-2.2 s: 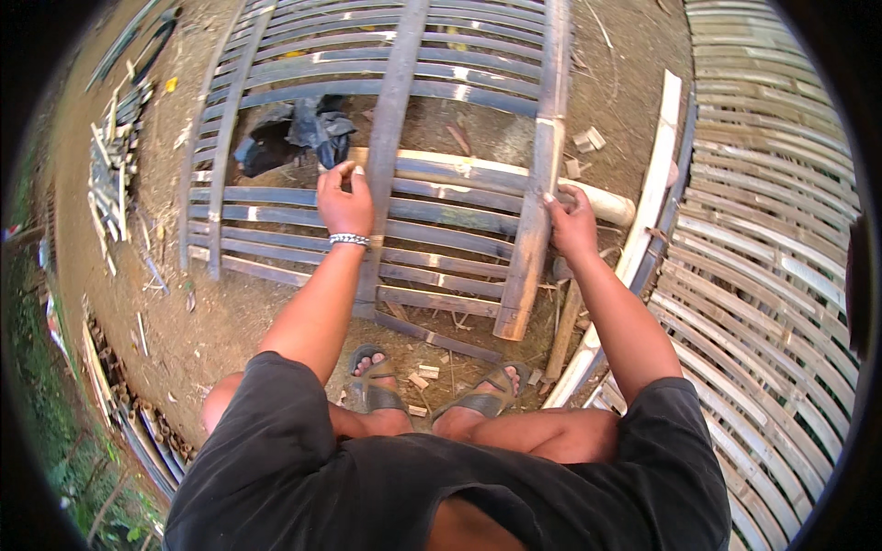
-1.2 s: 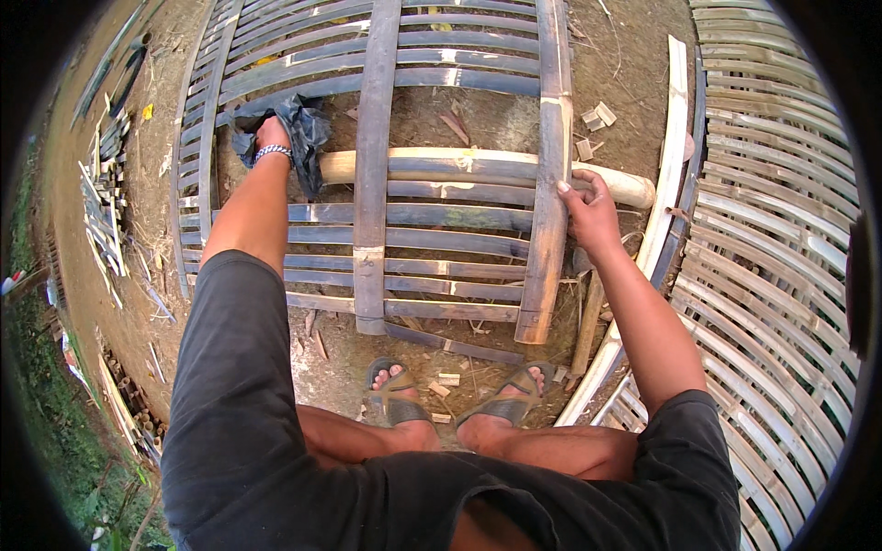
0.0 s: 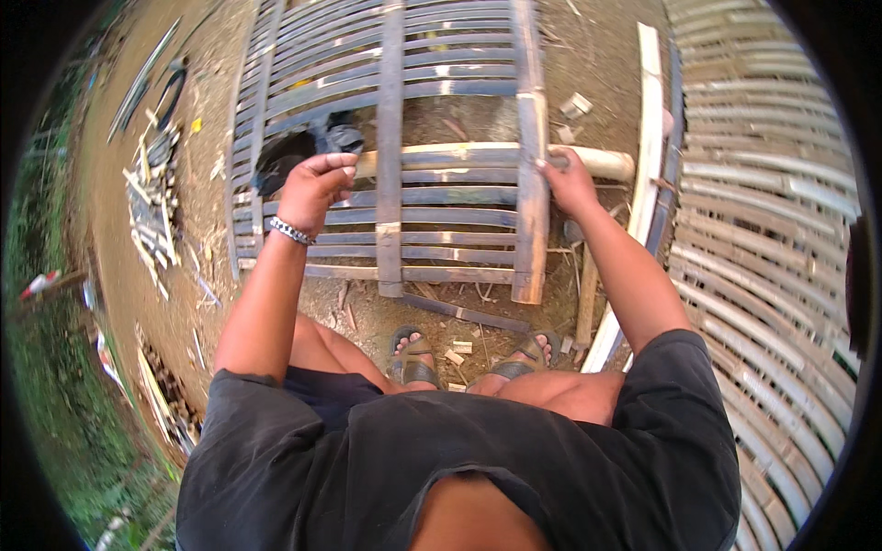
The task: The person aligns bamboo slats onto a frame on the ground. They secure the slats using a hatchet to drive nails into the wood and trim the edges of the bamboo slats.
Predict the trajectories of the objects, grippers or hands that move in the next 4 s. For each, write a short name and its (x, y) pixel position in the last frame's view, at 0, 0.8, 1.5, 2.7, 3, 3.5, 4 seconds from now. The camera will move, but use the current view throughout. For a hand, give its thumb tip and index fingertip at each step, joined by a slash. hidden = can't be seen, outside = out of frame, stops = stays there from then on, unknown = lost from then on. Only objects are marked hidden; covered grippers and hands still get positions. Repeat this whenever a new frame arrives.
left hand: (353, 169)/(355, 159) (514, 198)/(516, 192) (533, 149)/(527, 147) (535, 158)/(533, 154) stops
right hand: (538, 164)/(552, 155) (543, 170)/(567, 169) (539, 201)/(546, 203) (538, 206)/(546, 206) (539, 206)/(548, 206) (569, 247)/(591, 234) (582, 307)/(603, 285)

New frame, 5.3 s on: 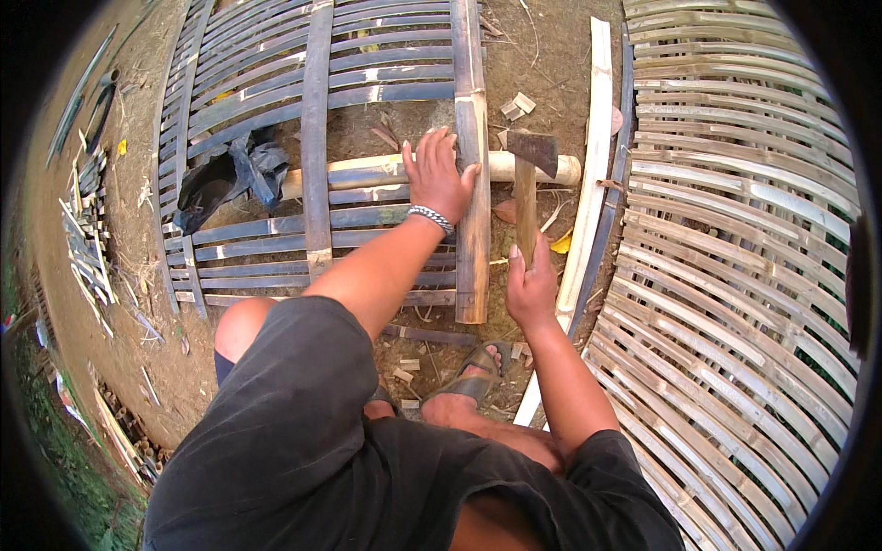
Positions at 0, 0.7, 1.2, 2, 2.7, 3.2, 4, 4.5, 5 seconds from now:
hatchet with wooden handle: (525, 193) (517, 203) (522, 195) (530, 222) (508, 198) (524, 200) (553, 196) (536, 244) (542, 250)
left hand: (474, 170)/(453, 139) (485, 215)/(457, 183) unknown
right hand: (516, 250)/(529, 222) (522, 256)/(530, 229) (522, 251)/(531, 221) (516, 251)/(524, 224) (516, 247)/(521, 224) (519, 242)/(529, 218) (547, 244)/(555, 230) (531, 297)/(552, 262) (532, 306)/(554, 267)

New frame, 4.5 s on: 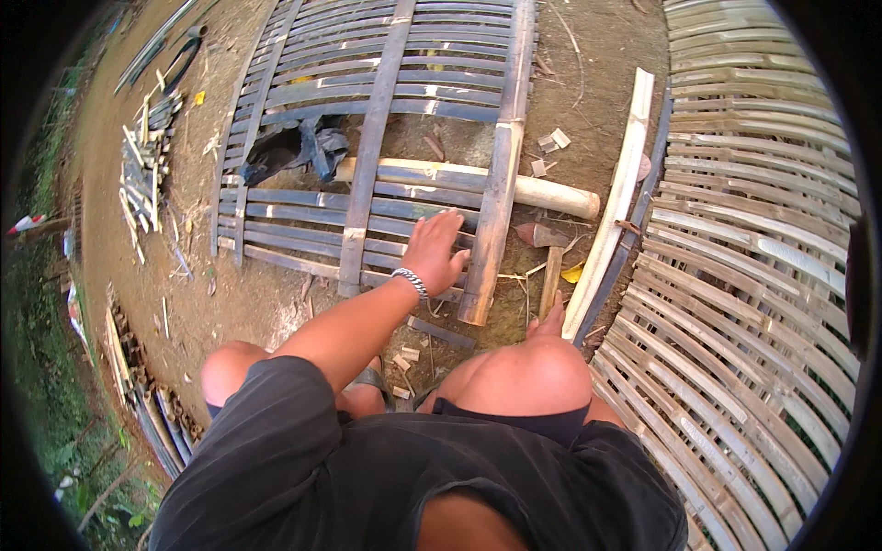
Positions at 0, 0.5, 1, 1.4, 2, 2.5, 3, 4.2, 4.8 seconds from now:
hatchet with wooden handle: (553, 271) (554, 278) (559, 285) (558, 286) (558, 280) (577, 275) (512, 258) (386, 188) (380, 186)
left hand: (463, 250)/(457, 214) (311, 178)/(308, 172) (303, 134)/(308, 135) (309, 140)/(310, 135) (282, 143)/(289, 138) (369, 161)/(369, 161) (372, 163)/(370, 161) (376, 167)/(373, 167) (373, 192)/(363, 180)
right hand: (538, 320)/(564, 291) (538, 329)/(565, 296) (543, 345)/(567, 312) (540, 334)/(560, 312) (539, 326)/(557, 310) (568, 323)/(583, 314) (509, 320)/(517, 287) (400, 239)/(409, 207) (390, 238)/(400, 206)

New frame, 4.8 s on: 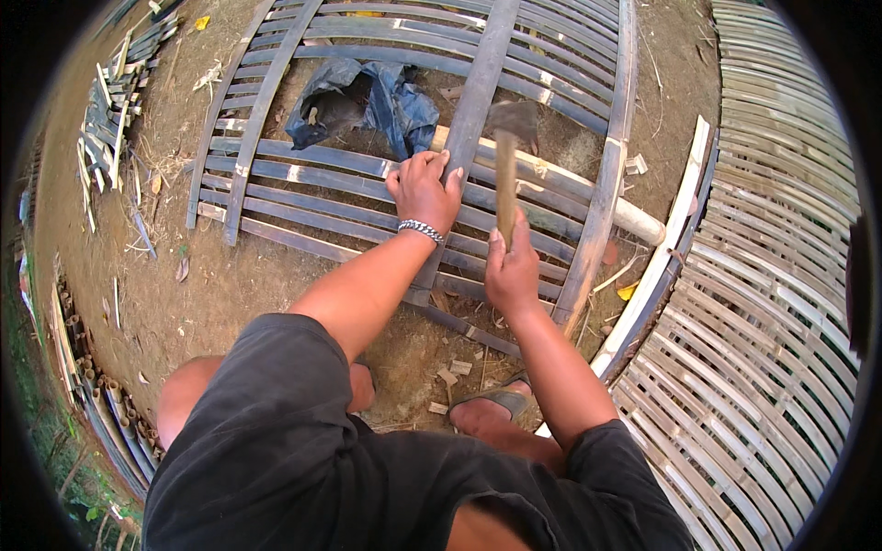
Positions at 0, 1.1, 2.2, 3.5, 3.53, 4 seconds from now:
hatchet with wooden handle: (506, 172) (478, 167) (616, 310) (605, 314) stops
thick pale bamboo log: (551, 174) (551, 174) (551, 174) (564, 164) stops
left hand: (456, 173)/(444, 155) (456, 172)/(446, 154) (421, 232)/(377, 207) (380, 254)/(375, 261) (381, 253)/(375, 261) (390, 249)/(376, 256)
right hand: (492, 235)/(510, 200) (480, 223)/(496, 205) (594, 348)/(616, 329) (600, 210)/(610, 182) (599, 208)/(610, 179) (602, 203)/(612, 174)

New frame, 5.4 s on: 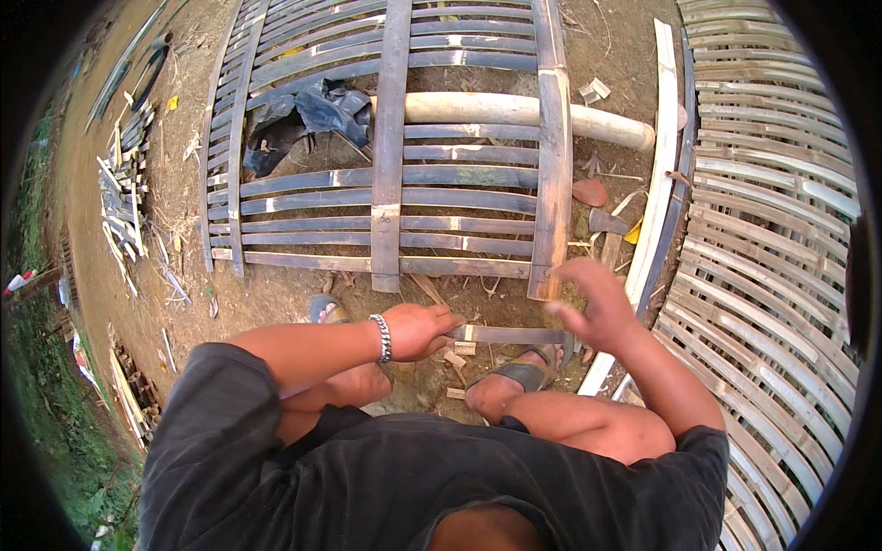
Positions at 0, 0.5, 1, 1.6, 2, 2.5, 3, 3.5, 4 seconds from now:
short dark bamboo slat: (503, 335) (468, 126) (474, 109) (473, 114) (467, 115) (457, 121) (462, 123) (462, 124) (456, 120)
dark slatted bamboo frame: (393, 80) (393, 80) (393, 80) (390, 74) (389, 73) (387, 73) (378, 69) stops
left hand: (446, 342)/(459, 321) (409, 150)/(387, 124) (407, 125)/(409, 133) (395, 124)/(399, 131) (390, 125)/(393, 133) (372, 119)/(366, 132) (357, 122)/(352, 137) (361, 119)/(360, 137) (349, 126)/(345, 142)
right hand: (556, 303)/(561, 269) (556, 150)/(540, 125) (526, 118)/(512, 98) (497, 117)/(480, 103) (476, 120)/(464, 105) (455, 125)/(446, 112) (531, 99)/(548, 85) (531, 116)/(537, 121) (516, 113)/(547, 125)

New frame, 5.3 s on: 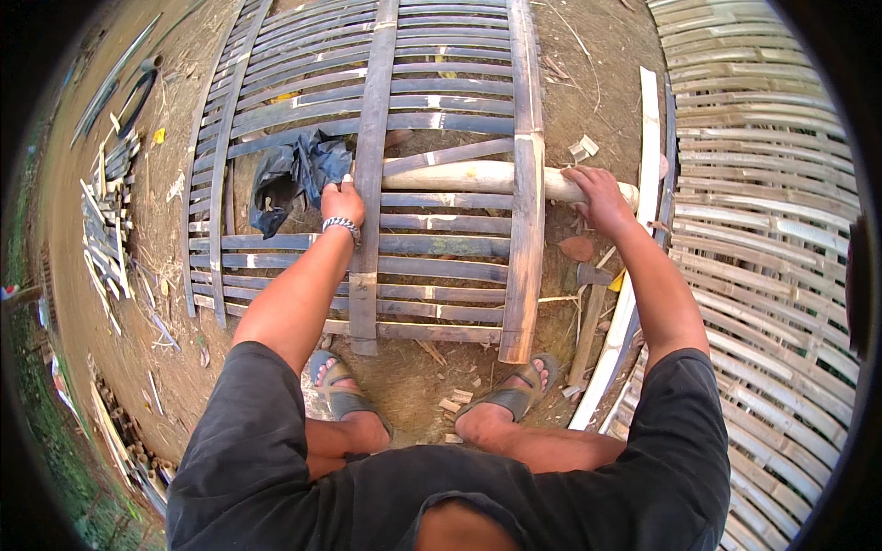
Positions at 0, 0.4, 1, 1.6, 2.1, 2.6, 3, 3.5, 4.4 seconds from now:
thick pale bamboo log: (496, 178) (491, 171) (464, 193) (459, 189) (452, 177) (460, 180) (464, 183) (469, 193) (468, 184)
short dark bamboo slat: (445, 156) (441, 154) (437, 176) stops
left hand: (345, 176)/(345, 191) (341, 178)/(339, 197) (341, 179)/(336, 198) (346, 179)/(328, 182) (347, 182)/(325, 192) (343, 182)/(330, 192) (342, 181)/(336, 198) stops
right hand: (577, 206)/(564, 169) (532, 168)/(530, 133) (453, 185)/(456, 169) (454, 185)/(458, 170) (458, 187)/(463, 173) (465, 187)/(470, 171) (470, 179)/(477, 168) stops

